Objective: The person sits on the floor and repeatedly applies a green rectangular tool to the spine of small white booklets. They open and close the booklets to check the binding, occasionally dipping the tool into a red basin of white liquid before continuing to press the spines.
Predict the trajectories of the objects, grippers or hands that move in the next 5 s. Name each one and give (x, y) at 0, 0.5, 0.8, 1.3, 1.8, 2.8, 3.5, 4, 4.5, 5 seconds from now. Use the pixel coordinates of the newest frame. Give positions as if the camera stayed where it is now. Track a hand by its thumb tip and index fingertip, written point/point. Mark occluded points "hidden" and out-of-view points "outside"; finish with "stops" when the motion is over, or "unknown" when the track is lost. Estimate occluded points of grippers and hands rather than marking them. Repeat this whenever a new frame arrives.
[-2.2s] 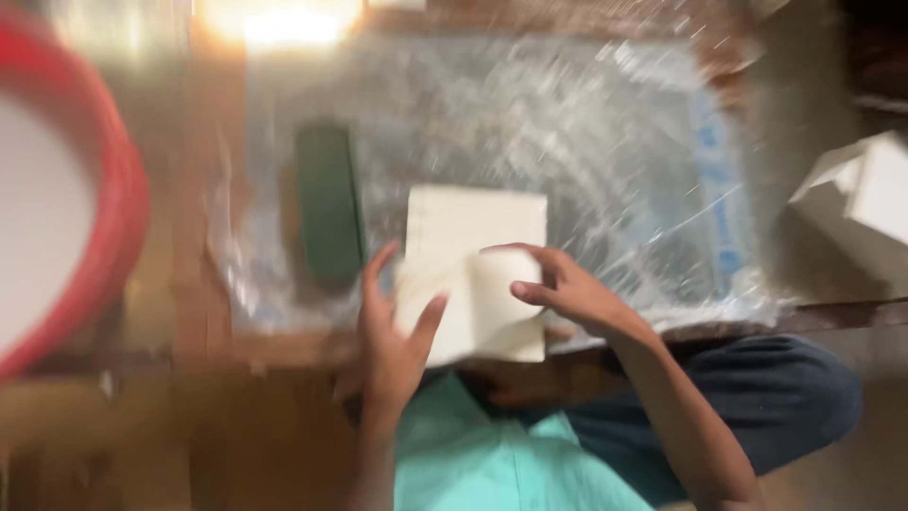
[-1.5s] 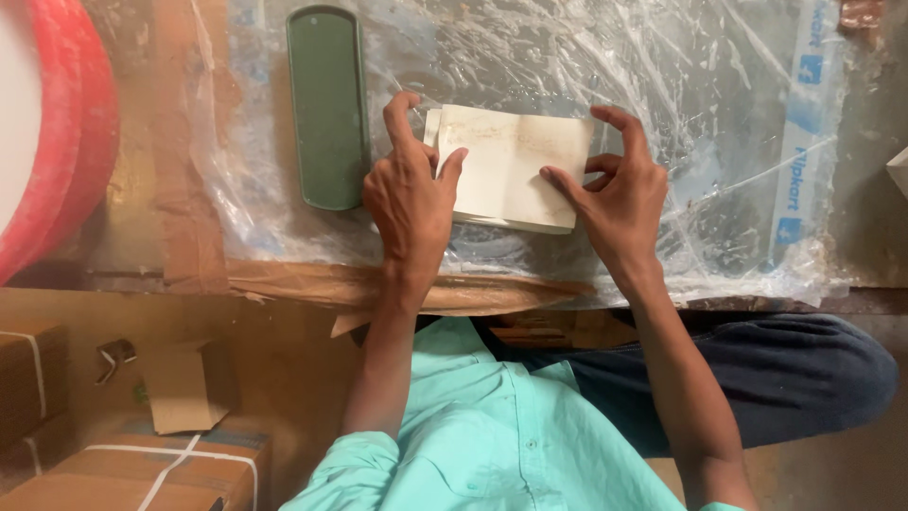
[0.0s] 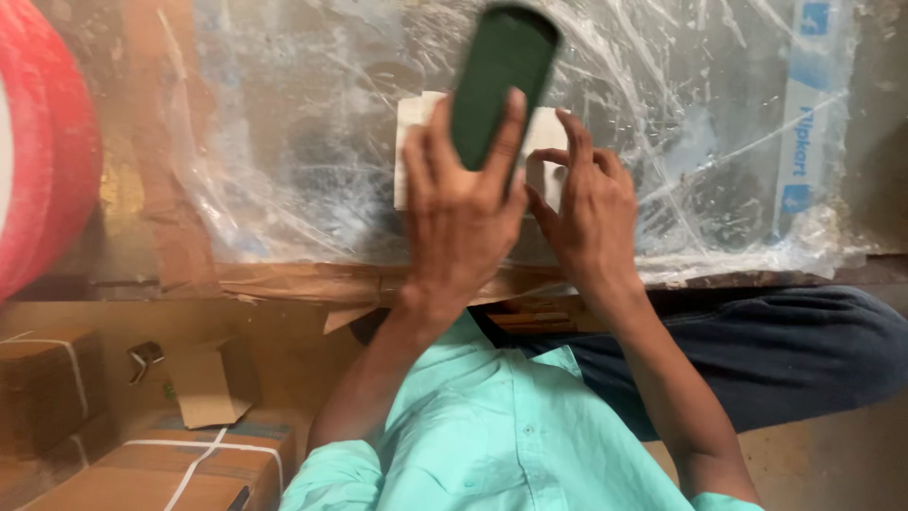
green rectangular brush: (497, 99) (515, 119) (615, 143) (281, 103) (266, 116) (266, 116) (266, 116) (342, 80) (371, 155) (623, 155)
stained white paper sheet: (528, 153) (505, 157) (505, 157) (505, 157) (460, 170) (451, 169) hidden hidden hidden hidden
left hand: (514, 178)/(513, 107) (400, 212)/(457, 141) (610, 194)/(620, 119) (339, 120)/(280, 66) (340, 245)/(320, 224) (329, 251)/(319, 227) (330, 155)/(229, 109) (379, 118)/(361, 40) (400, 207)/(393, 136) (611, 221)/(643, 161)
right hand: (528, 190)/(567, 111) (397, 294)/(420, 209) (429, 260)/(453, 214) (541, 220)/(586, 177) (496, 202)/(465, 186) (471, 191)/(506, 190) (533, 194)/(542, 113) (545, 199)/(568, 123) (533, 212)/(584, 103) (399, 312)/(435, 232)

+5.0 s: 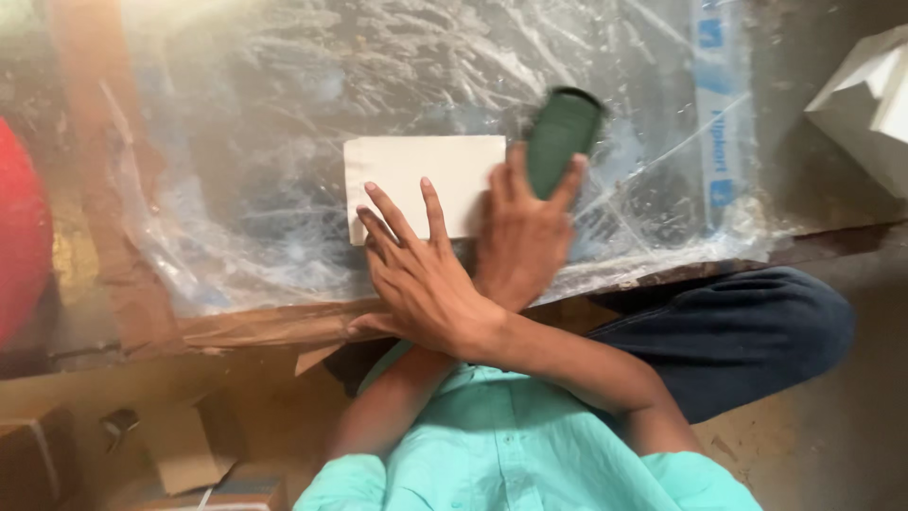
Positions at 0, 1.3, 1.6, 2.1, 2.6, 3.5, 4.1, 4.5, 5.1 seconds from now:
green rectangular brush: (553, 163) (223, 159) stops
stained white paper sheet: hidden (458, 182) (417, 180) (416, 187) (417, 175) (466, 202) (466, 206) (438, 198) (396, 52)
creased white paper sheet: hidden hidden hidden hidden hidden hidden hidden (506, 192) (616, 177)
left hand: (561, 226)/(577, 168) (291, 258)/(296, 235) (290, 257)/(294, 232) (297, 257)/(299, 237) (321, 248)/(304, 227) (454, 218)/(456, 219) (449, 219)/(449, 222) (441, 207)/(412, 180) (359, 79)/(320, 36)
right hand: (366, 330)/(395, 253) (457, 192)/(457, 159) (422, 199)/(407, 170) (472, 170)/(470, 142) (416, 194)/(432, 177) (457, 234)/(466, 165) (482, 217)/(466, 167) (499, 209)/(484, 183) (637, 191)/(621, 180)

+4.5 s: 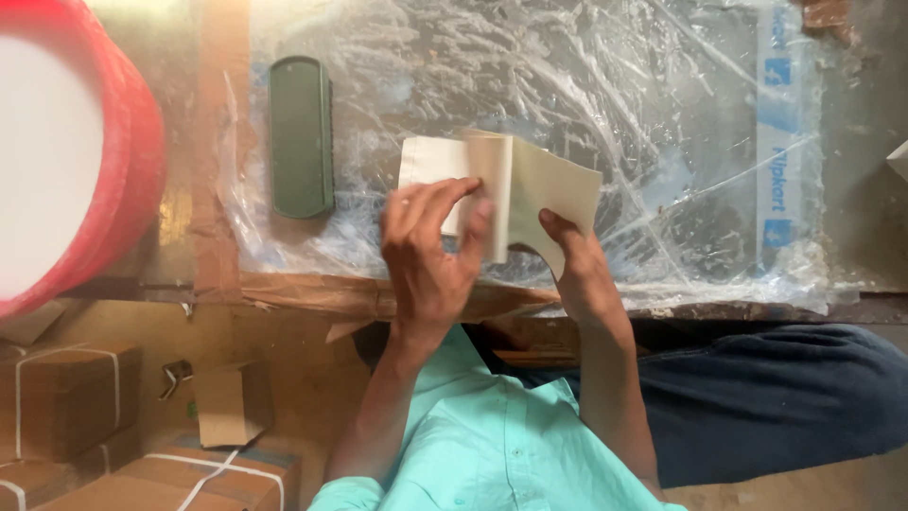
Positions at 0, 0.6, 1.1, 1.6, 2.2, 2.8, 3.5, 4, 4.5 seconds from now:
green rectangular brush: (301, 138) (301, 138) (301, 138) (301, 138) (311, 141) (284, 152) outside outside (288, 80)
stained white paper sheet: (485, 196) (470, 58) hidden hidden hidden hidden hidden hidden hidden
creased white paper sheet: (553, 199) (670, 195) (496, 196) (475, 186) (480, 196) (476, 219) (445, 191) (470, 204) (485, 186)
left hand: (484, 204)/(460, 175) (428, 80)/(402, 40) (451, 214)/(423, 228) (443, 215)/(407, 237) (349, 161)/(286, 113) (294, 157)/(280, 109) (10, 150)/outside (26, 104)/outside (344, 132)/(314, 72)
right hand: (547, 215)/(539, 190) (696, 213)/(682, 201) (537, 216)/(566, 184) (523, 208)/(561, 164) (535, 238)/(554, 213) (514, 252)/(539, 201) (487, 236)/(511, 177) (510, 242)/(534, 188) (527, 231)/(547, 178)

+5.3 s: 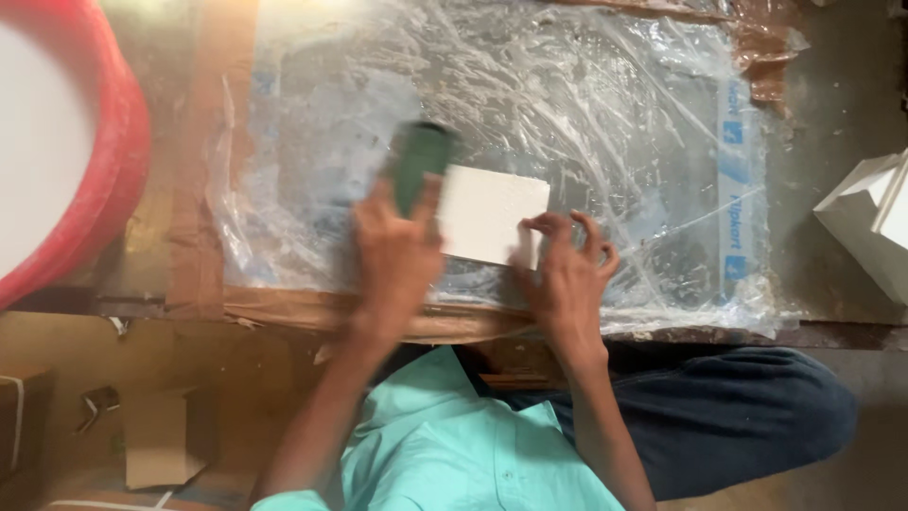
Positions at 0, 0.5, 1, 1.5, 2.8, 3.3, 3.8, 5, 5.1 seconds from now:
green rectangular brush: (416, 192) (601, 218) (320, 171) (305, 170) (406, 181) (641, 210) (333, 187) (317, 182) (317, 180)
creased white paper sheet: (485, 216) (486, 211) (486, 211) (484, 193) (499, 204) (511, 198) (511, 198) (479, 204) (480, 202)
left hand: (441, 221)/(440, 161) (610, 264)/(622, 209) (355, 193)/(318, 150) (309, 253)/(289, 234) (433, 217)/(430, 145) (642, 256)/(656, 187) (363, 214)/(341, 168) stops
right hand: (501, 268)/(542, 219) (414, 305)/(435, 271) (526, 269)/(560, 236) (477, 203)/(474, 184) (528, 244)/(560, 196) (420, 289)/(446, 225) (532, 270)/(563, 238) (499, 214)/(495, 193) (496, 215)/(490, 192)

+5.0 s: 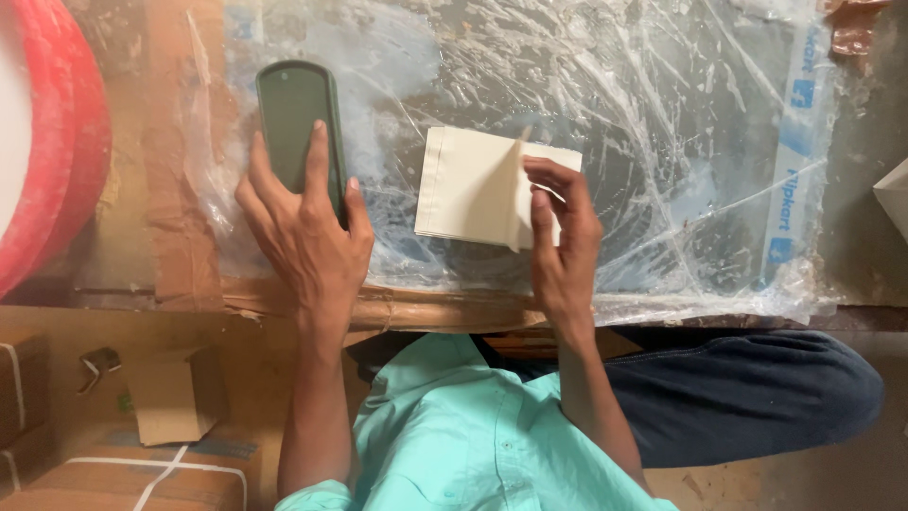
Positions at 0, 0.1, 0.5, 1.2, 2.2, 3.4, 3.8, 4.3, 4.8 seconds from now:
creased white paper sheet: (514, 192) (513, 189) (473, 186) (470, 185) (528, 180) (528, 217) (544, 222) (567, 268) outside
creased white paper sheet: hidden hidden hidden hidden hidden (506, 246) (524, 272) (411, 297) (361, 289)
left hand: (350, 187)/(319, 125) (351, 185)/(321, 124) (352, 188)/(322, 128) (353, 185)/(323, 126) (357, 186)/(326, 124) (476, 215)/(426, 128) (488, 246)/(445, 151) (324, 271)/(242, 186) (298, 275)/(229, 203)
right hand: (528, 194)/(525, 167) (524, 194)/(519, 166) (516, 202)/(517, 169) (428, 239)/(413, 193) (568, 233)/(568, 220) (497, 243)/(551, 180) (548, 242)/(567, 190) (605, 260)/(605, 205) (666, 41)/(633, 26)

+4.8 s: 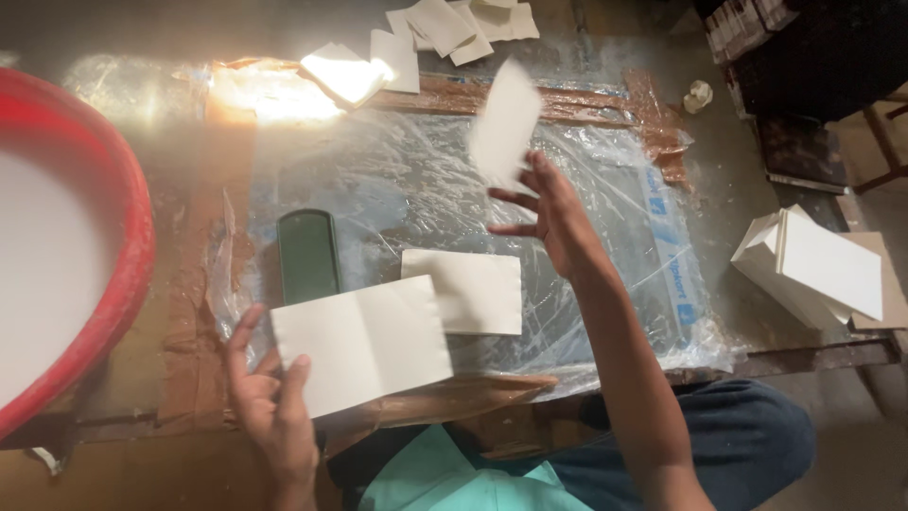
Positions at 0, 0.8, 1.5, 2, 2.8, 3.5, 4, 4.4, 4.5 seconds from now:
green rectangular brush: (309, 270) (309, 270) (309, 270) (301, 263) (324, 263) (482, 218) (291, 259) stops
creased white paper sheet: (362, 345) (464, 291) (452, 284) (451, 276) (438, 273) stops
left hand: (308, 359)/(254, 309) (422, 290)/(362, 236) (412, 288)/(346, 239) (340, 262)/(265, 214) (378, 280)/(365, 234) (510, 255)/(521, 207) (338, 290)/(312, 257) (304, 344)/(289, 327) (298, 344)/(284, 328)
right hand: (537, 162)/(521, 159) (504, 260)/(511, 259) (485, 273)/(507, 238) (490, 258)/(497, 236) (452, 319)/(511, 237) (467, 308)/(502, 246) (477, 312)/(500, 282) (476, 306)/(498, 278) (478, 299)/(493, 275)

